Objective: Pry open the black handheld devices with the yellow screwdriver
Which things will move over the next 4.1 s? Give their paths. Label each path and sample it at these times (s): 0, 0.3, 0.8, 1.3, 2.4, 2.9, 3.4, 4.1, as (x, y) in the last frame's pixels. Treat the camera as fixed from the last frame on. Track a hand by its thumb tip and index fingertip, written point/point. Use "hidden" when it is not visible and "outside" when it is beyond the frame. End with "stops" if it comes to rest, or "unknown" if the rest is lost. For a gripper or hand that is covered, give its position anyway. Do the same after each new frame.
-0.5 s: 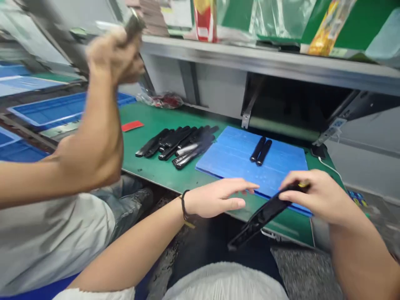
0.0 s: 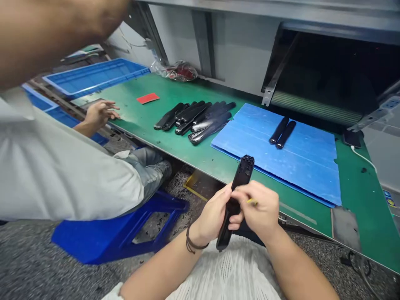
black handheld device: (236, 198) (199, 194) (186, 186) (189, 190) (218, 209) (217, 198) (217, 188) (203, 186)
yellow screwdriver: (251, 202) (235, 204) (222, 200) (227, 231) (272, 162) (257, 184) (248, 196) (240, 208)
left hand: (232, 187)/(242, 195) (193, 178)/(206, 179) (180, 187)/(193, 180) (179, 171)/(190, 173) (214, 198)/(220, 176) unknown
right hand: (241, 189)/(240, 193) (223, 193)/(221, 184) (201, 199)/(200, 209) (209, 236)/(207, 241) (223, 183)/(248, 173) (216, 203)/(238, 195) (209, 219)/(229, 207) (199, 234)/(221, 224)

